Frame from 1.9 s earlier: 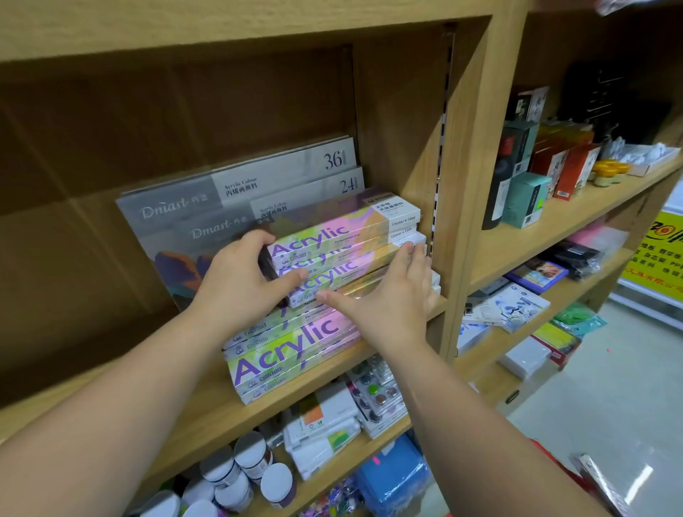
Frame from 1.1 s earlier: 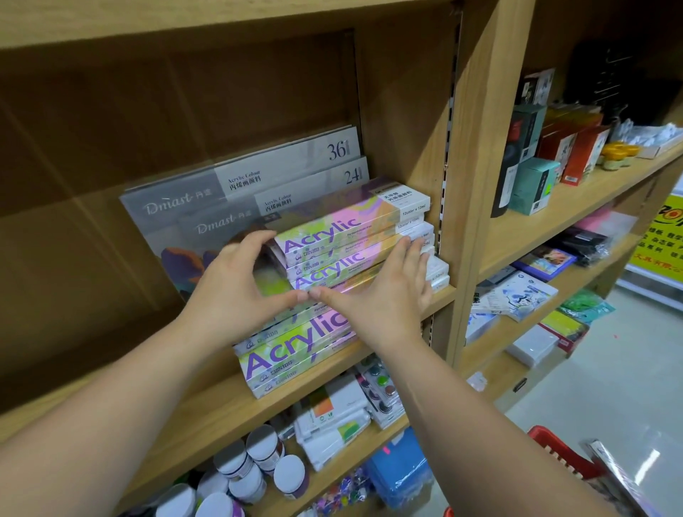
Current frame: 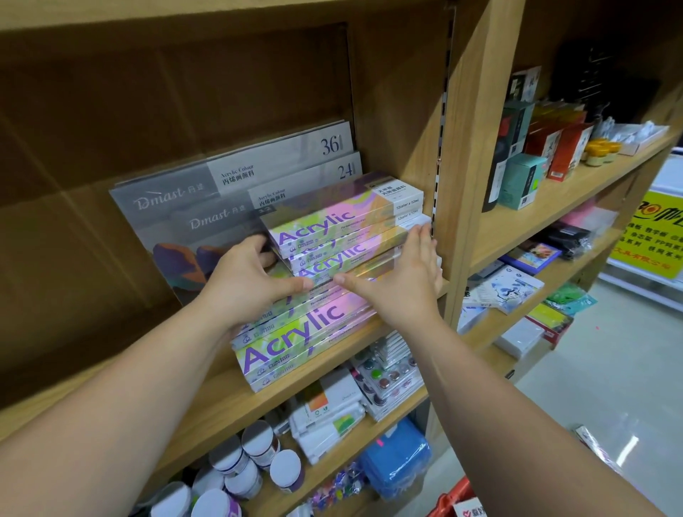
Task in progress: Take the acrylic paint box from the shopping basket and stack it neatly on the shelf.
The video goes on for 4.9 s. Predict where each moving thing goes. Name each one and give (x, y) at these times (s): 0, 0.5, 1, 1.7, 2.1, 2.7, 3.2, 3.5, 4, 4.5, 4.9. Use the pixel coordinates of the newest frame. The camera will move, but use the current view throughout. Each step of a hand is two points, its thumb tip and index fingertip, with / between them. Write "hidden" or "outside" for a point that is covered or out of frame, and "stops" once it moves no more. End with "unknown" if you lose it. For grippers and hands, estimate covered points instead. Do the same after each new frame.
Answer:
purple and green acrylic paint box: (598, 450) (598, 450) (598, 450) (598, 450) (598, 450) outside outside (633, 463) (485, 373) (335, 214) (336, 205)
pair of white floral watercolor boxes: (470, 508) (470, 508) (470, 508) (470, 508) outside outside stops
left hand: (314, 287)/(292, 249) (305, 257)/(292, 238) (305, 240)/(275, 223) (374, 395)/(365, 381) outside (637, 460)/(613, 473) (583, 470)/(592, 464) (517, 436)/(528, 422) (425, 355)/(412, 317) (301, 264)/(278, 210) (312, 240)/(286, 208)
right hand: (332, 274)/(420, 221) (335, 274)/(416, 224) (342, 272)/(415, 222) (478, 454)/(519, 428) outside outside outside (646, 484)/(654, 492) (525, 335)/(516, 314) (371, 199)/(359, 201) (406, 225)/(404, 204)

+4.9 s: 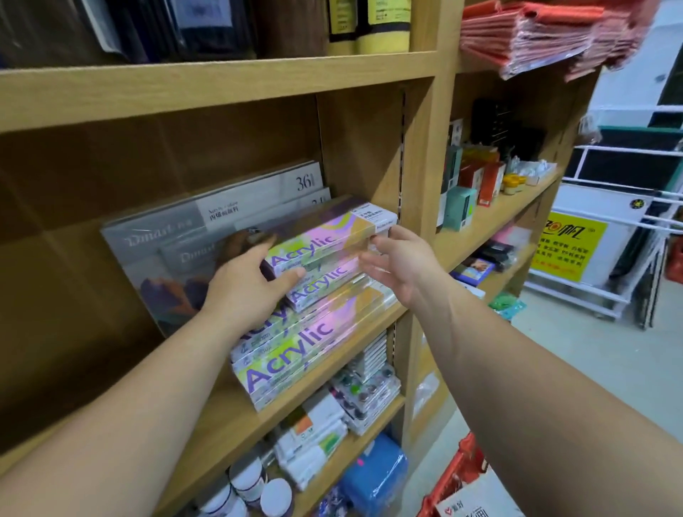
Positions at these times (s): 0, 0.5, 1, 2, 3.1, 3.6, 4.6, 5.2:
purple and green acrylic paint box: (318, 235) (327, 235) (387, 278) (373, 286) (332, 263) (336, 266) (324, 266) (320, 265)
pair of acrylic paint boxes: (320, 259) (316, 252) (312, 245) (305, 228) (304, 244) (324, 239) (311, 231) (312, 230)
left hand: (303, 265)/(273, 238) (305, 269)/(301, 230) (272, 287)/(258, 262) (263, 252)/(252, 248) (286, 280)/(257, 272) (302, 281)/(271, 229) (293, 248)/(262, 235) (285, 268)/(264, 250)
right hand: (380, 248)/(377, 231) (365, 219)/(386, 221) (425, 285)/(456, 252) (413, 286)/(447, 262) (330, 265)/(386, 242) (341, 262)/(389, 240) (334, 239)/(359, 215) (337, 240)/(349, 210)

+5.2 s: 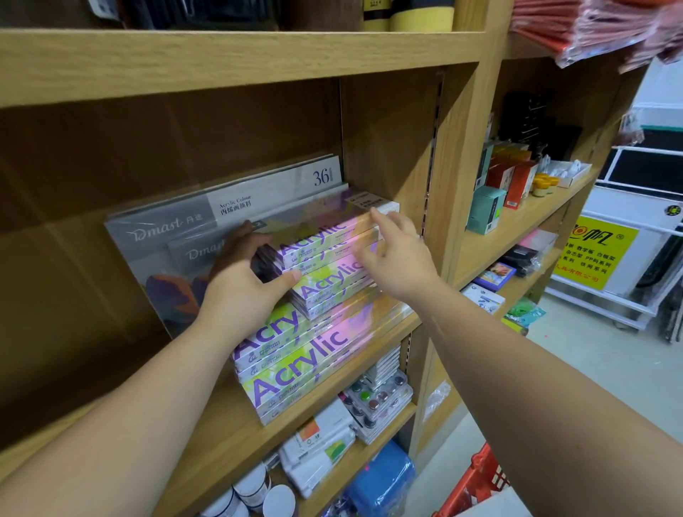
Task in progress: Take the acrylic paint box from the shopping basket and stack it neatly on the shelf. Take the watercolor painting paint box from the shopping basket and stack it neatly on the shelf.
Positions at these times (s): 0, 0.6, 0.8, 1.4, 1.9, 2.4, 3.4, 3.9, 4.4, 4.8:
purple and green acrylic paint box: (337, 269) (340, 268) (341, 270) (343, 270) (334, 252) stops
pair of white floral watercolor boxes: (499, 507) (499, 507) (499, 507) (499, 507) (499, 507) outside outside outside outside outside
left hand: (299, 270)/(277, 250) (283, 273)/(276, 282) (286, 272)/(282, 247) (314, 305)/(266, 239) (369, 346)/(342, 312) outside outside outside outside outside
right hand: (356, 242)/(370, 210) (351, 251)/(373, 214) (363, 262)/(404, 230) (346, 279)/(411, 235) (462, 357)/(478, 312) outside outside outside outside/(639, 510) outside

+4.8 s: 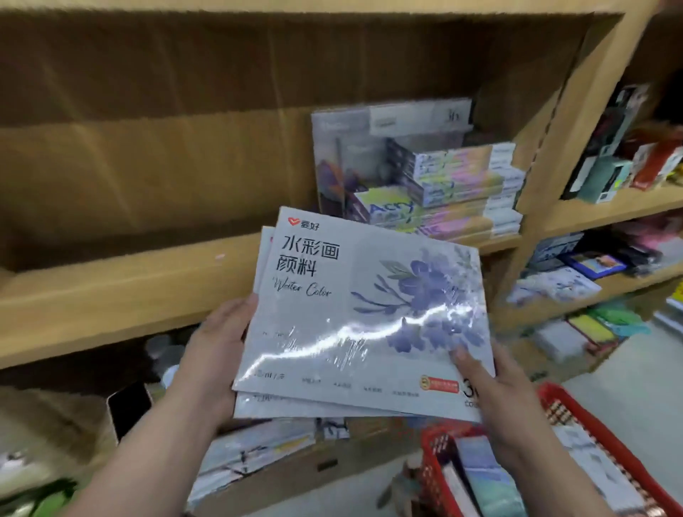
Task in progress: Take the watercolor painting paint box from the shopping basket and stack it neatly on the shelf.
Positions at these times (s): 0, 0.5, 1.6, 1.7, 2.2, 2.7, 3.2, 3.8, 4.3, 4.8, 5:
pair of white floral watercolor boxes: (365, 318) (189, 306) (178, 251) (165, 247) (103, 275) (61, 275) (78, 267) (60, 198) (67, 200) (57, 200) (52, 197)
left hand: (260, 294)/(270, 299) (113, 341)/(122, 321) (77, 306)/(52, 272) (49, 311)/(35, 280) (45, 359)/(4, 291) (43, 349)/(43, 322) (42, 272)/(48, 271) (25, 237)/(2, 223) (37, 231)/(1, 232) (50, 287)/(6, 260) (61, 283)/(23, 261)
right hand: (454, 352)/(451, 335) (286, 302)/(300, 294) (281, 218)/(311, 195) (285, 206)/(315, 187) (250, 257)/(269, 248) (191, 262)/(225, 261) (194, 265)/(214, 273) (174, 218)/(198, 204) (161, 218)/(189, 214) (159, 243)/(190, 234) (153, 238)/(184, 234)

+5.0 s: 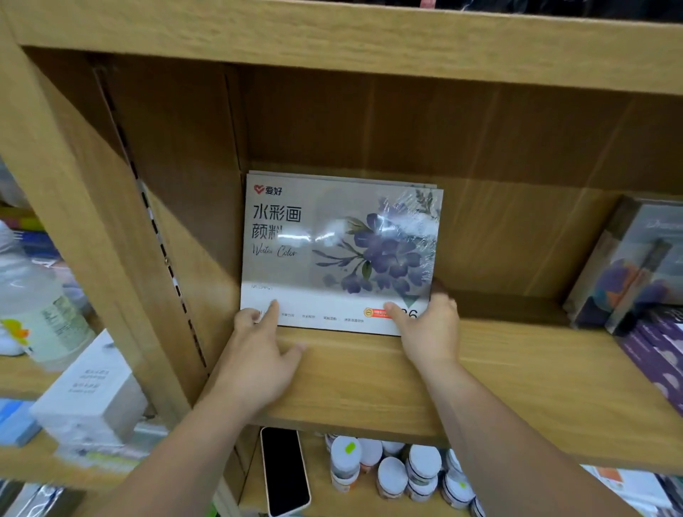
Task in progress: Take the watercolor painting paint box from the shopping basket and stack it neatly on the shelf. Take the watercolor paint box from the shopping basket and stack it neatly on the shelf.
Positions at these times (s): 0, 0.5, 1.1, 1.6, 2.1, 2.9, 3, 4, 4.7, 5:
pair of white floral watercolor boxes: (339, 254) (339, 245) (336, 239) (340, 232) stops
left hand: (303, 336)/(271, 297) (301, 328)/(271, 295) (299, 325)/(274, 289) (371, 399)/(347, 359) outside outside outside outside outside outside
right hand: (387, 304)/(418, 307) (395, 307)/(422, 296) (390, 310)/(416, 297) (496, 430)/(509, 396) outside outside outside outside outside outside

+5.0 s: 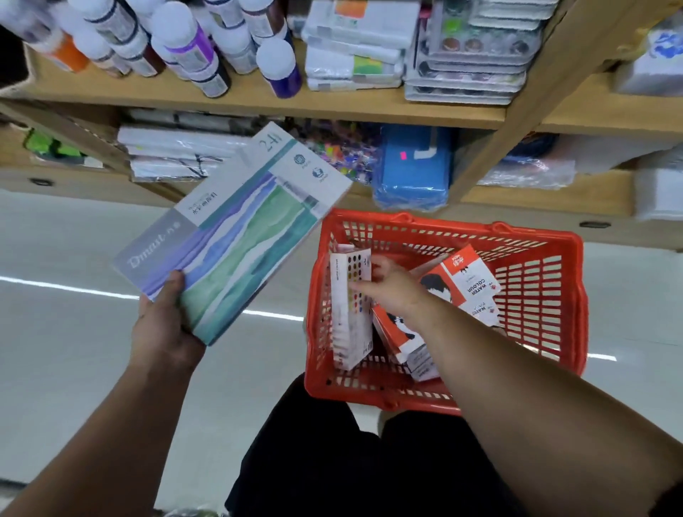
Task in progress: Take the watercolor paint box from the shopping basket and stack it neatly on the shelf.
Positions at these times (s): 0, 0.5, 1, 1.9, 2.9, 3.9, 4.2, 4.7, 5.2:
Dmast watercolor box with green and purple waves: (235, 232) (230, 250) (227, 252) (278, 184) hidden hidden outside outside outside
orange and white panda watercolor box: (357, 307) (351, 315) (372, 317) (511, 223) hidden outside outside stops
left hand: (185, 270)/(175, 266) (169, 276)/(162, 262) (167, 278)/(159, 263) (190, 212)/(176, 183) unknown
right hand: (350, 283)/(363, 260) (328, 271)/(342, 255) (366, 273)/(373, 248) (644, 183)/(652, 181) unknown

